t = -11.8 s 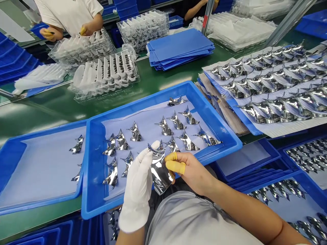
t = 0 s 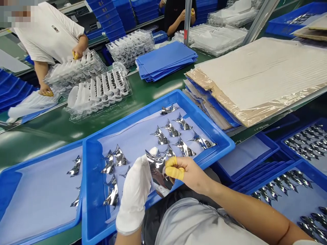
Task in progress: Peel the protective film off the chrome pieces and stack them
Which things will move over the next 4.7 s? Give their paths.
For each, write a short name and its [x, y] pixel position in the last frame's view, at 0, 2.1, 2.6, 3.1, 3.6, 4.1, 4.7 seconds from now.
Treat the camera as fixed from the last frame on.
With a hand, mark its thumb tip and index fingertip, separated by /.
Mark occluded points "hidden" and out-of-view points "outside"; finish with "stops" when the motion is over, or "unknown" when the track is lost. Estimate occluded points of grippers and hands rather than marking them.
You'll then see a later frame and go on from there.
pointed chrome piece: [160, 171] hidden hidden [185, 157] [153, 174] [151, 185] [151, 180]

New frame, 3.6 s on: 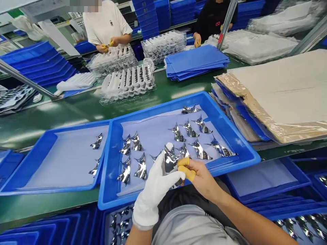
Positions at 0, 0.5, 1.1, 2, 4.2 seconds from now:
pointed chrome piece: [172, 163] [171, 172] [171, 168] [179, 174] [174, 172]
left hand: [181, 169]/[169, 146] [163, 159]/[165, 148] [166, 161]/[165, 147] [169, 155]/[173, 146] unknown
right hand: [177, 168]/[178, 174] [181, 177]/[181, 186] [183, 175]/[180, 181] [186, 165]/[189, 173] [183, 172]/[184, 179]

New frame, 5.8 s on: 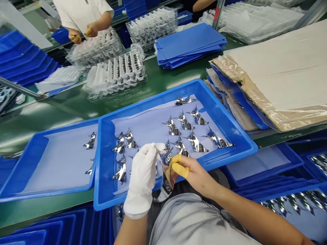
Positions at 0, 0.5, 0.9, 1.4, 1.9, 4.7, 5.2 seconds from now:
pointed chrome piece: [165, 174] [136, 137] [142, 134] stops
pointed chrome piece: [172, 127] [172, 127] [172, 127] [172, 127] [172, 127] [248, 92] [239, 74]
left hand: [154, 145]/[158, 146] [136, 123]/[133, 128] [129, 130]/[125, 131] [129, 127]/[126, 125] [139, 124]/[137, 125] unknown
right hand: [171, 163]/[170, 169] [172, 163]/[165, 161] [175, 164]/[168, 163] [174, 165]/[170, 167] [175, 164]/[175, 171] [256, 93]/[245, 94] [226, 61]/[232, 59]

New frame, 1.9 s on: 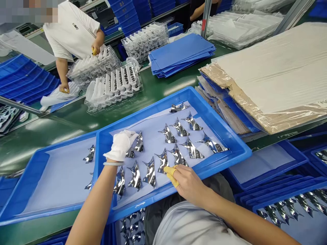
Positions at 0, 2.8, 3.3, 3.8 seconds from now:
pointed chrome piece: [168, 135] [232, 99] [223, 82] [217, 69]
right hand: [170, 174]/[171, 181] [238, 100]/[229, 101] [212, 70]/[217, 68] [175, 124]/[173, 126]

